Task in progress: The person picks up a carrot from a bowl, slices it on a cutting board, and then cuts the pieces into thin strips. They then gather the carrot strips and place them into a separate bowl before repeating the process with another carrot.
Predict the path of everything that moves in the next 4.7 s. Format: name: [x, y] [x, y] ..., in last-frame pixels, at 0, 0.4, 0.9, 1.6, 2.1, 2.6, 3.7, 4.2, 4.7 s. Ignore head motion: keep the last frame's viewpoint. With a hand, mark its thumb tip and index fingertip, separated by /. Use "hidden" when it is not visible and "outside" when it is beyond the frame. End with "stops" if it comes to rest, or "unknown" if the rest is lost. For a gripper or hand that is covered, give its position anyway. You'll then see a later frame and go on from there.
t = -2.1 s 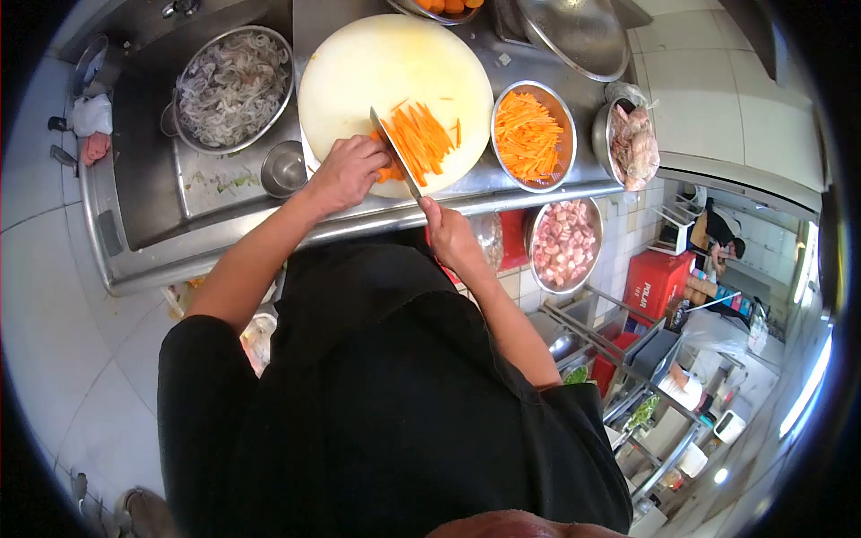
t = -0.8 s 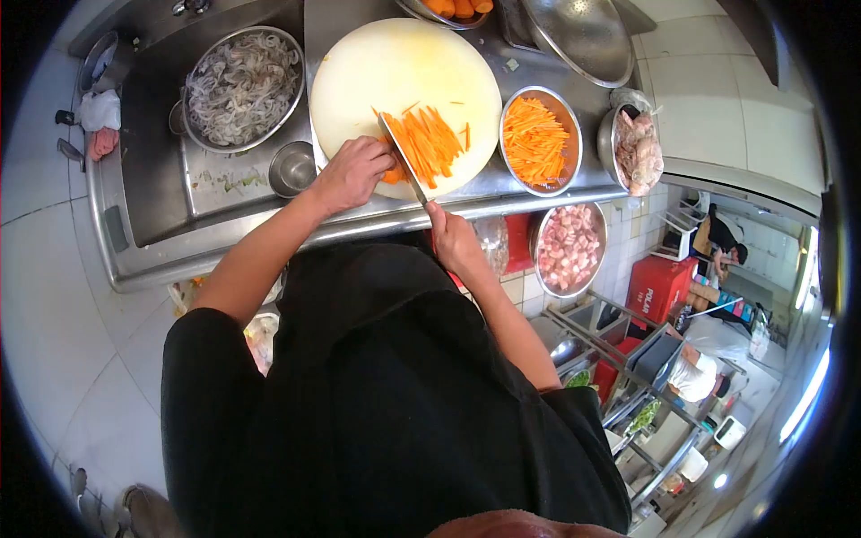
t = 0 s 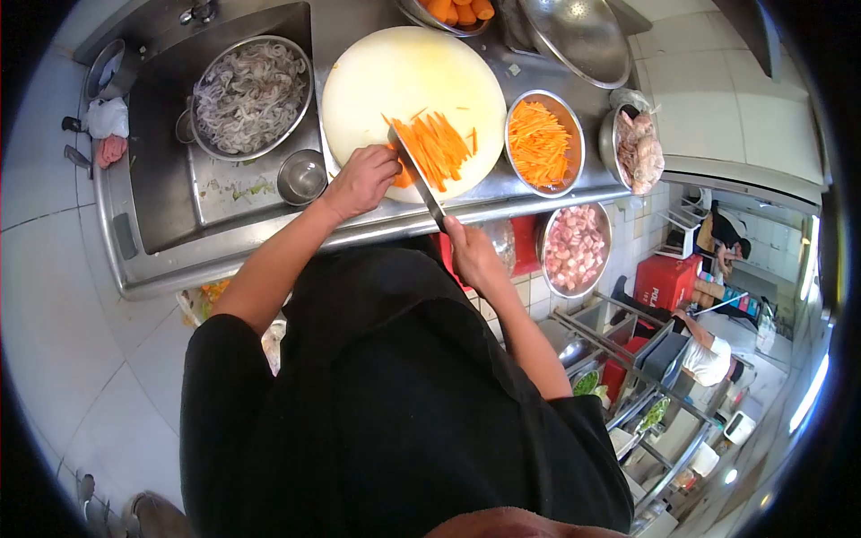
steel cleaver: [421, 182] [411, 173] [410, 177] [403, 177] [400, 176] [400, 176] [398, 190] [398, 192] [422, 177]
left hand: [391, 180]/[398, 171] [384, 179]/[388, 169] [385, 174]/[390, 167] [381, 176]/[378, 167] stops
right hand: [447, 214]/[447, 238] [437, 210]/[437, 232] [439, 213]/[441, 236] [427, 216]/[428, 236] [425, 217]/[427, 242] [429, 217]/[429, 241] [426, 229]/[426, 256] [424, 232]/[427, 261] [452, 228]/[451, 245]

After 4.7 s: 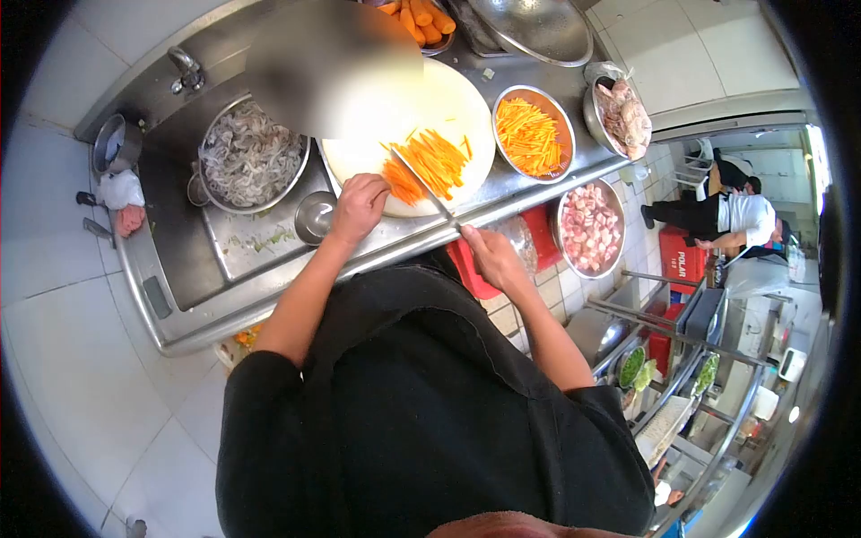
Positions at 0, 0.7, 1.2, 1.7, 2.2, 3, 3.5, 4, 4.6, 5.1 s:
steel cleaver: [426, 188] [561, 181] [526, 163] [485, 160] [466, 190] [566, 175] [522, 159] [483, 158] [504, 194] [581, 184]
pile of thin carrot strips: [428, 165] [494, 147] [494, 147] [455, 149] [460, 126] [558, 130] hidden hidden hidden hidden
left hand: [386, 192]/[387, 188] [546, 194]/[554, 161] [449, 111]/[425, 99] [447, 168]/[386, 162] [440, 147]/[405, 127] [534, 139]/[518, 114] [396, 136]/[363, 120] [450, 170]/[440, 147] [494, 138]/[481, 113] [474, 127]/[465, 121]
right hand: [463, 227]/[467, 246] [562, 208]/[576, 195] [557, 194]/[559, 221] [515, 180]/[520, 196] [482, 197]/[487, 210] [563, 199]/[564, 200] [539, 197]/[537, 208] [508, 189]/[511, 198] [511, 217]/[512, 222] [579, 223]/[574, 224]

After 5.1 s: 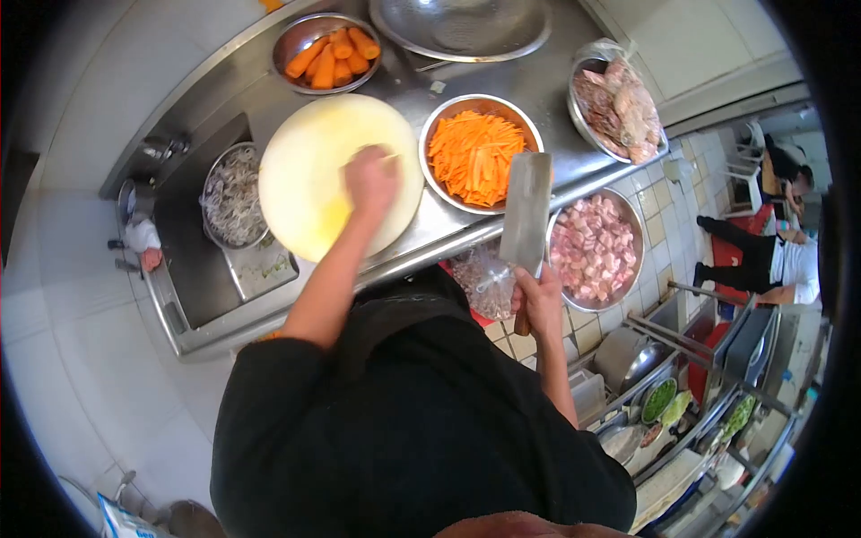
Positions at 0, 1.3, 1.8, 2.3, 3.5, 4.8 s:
steel cleaver: [526, 215] [462, 192] [415, 211] [406, 196] [427, 233] [364, 221]
peeled carrot: [305, 58] [305, 58] [319, 46] [280, 73] [319, 186] [329, 221]
left hand: [396, 162]/[386, 157] [372, 78]/[368, 74] [310, 63]/[311, 52] [284, 80]/[288, 79] [452, 140]/[461, 130] [346, 233]/[339, 216]
right hand: [519, 268]/[516, 268] [469, 255]/[470, 257] [427, 256]/[437, 264] [426, 240]/[435, 242] [445, 281]/[457, 278] [403, 255]/[412, 253]

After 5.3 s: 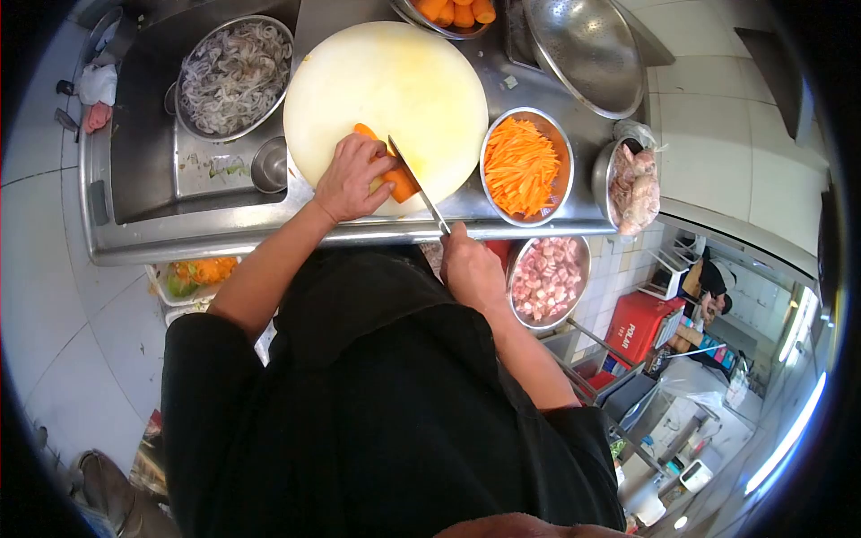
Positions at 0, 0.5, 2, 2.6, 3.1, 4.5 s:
steel cleaver: [420, 188] [421, 185] [418, 187] [406, 171] [397, 160] [395, 162]
right hand: [453, 244]/[456, 244] [450, 243]/[459, 246] [442, 244]/[452, 248] [430, 225]/[438, 231] [416, 212]/[424, 217] [413, 217]/[422, 221]

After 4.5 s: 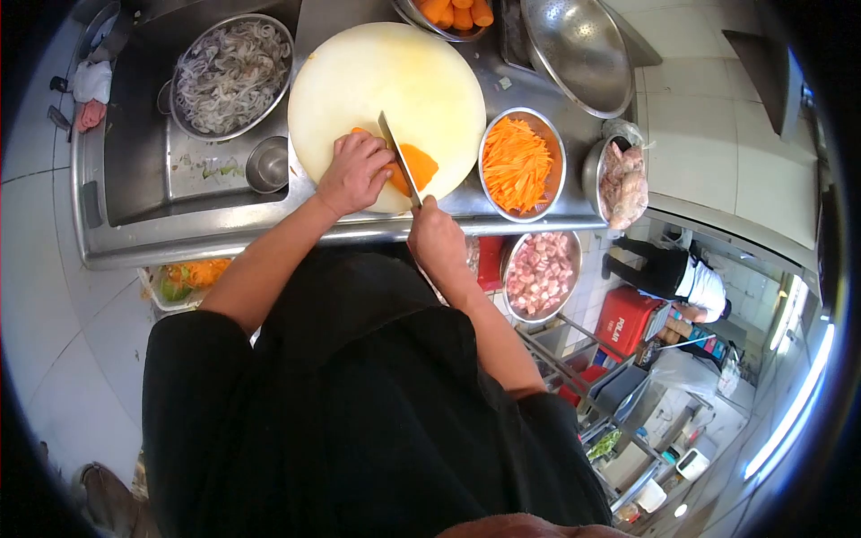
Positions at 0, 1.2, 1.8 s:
steel cleaver: [400, 160] [401, 163] [413, 186]
right hand: [417, 213]/[426, 218] [426, 219]/[431, 217] [443, 249]/[444, 245]

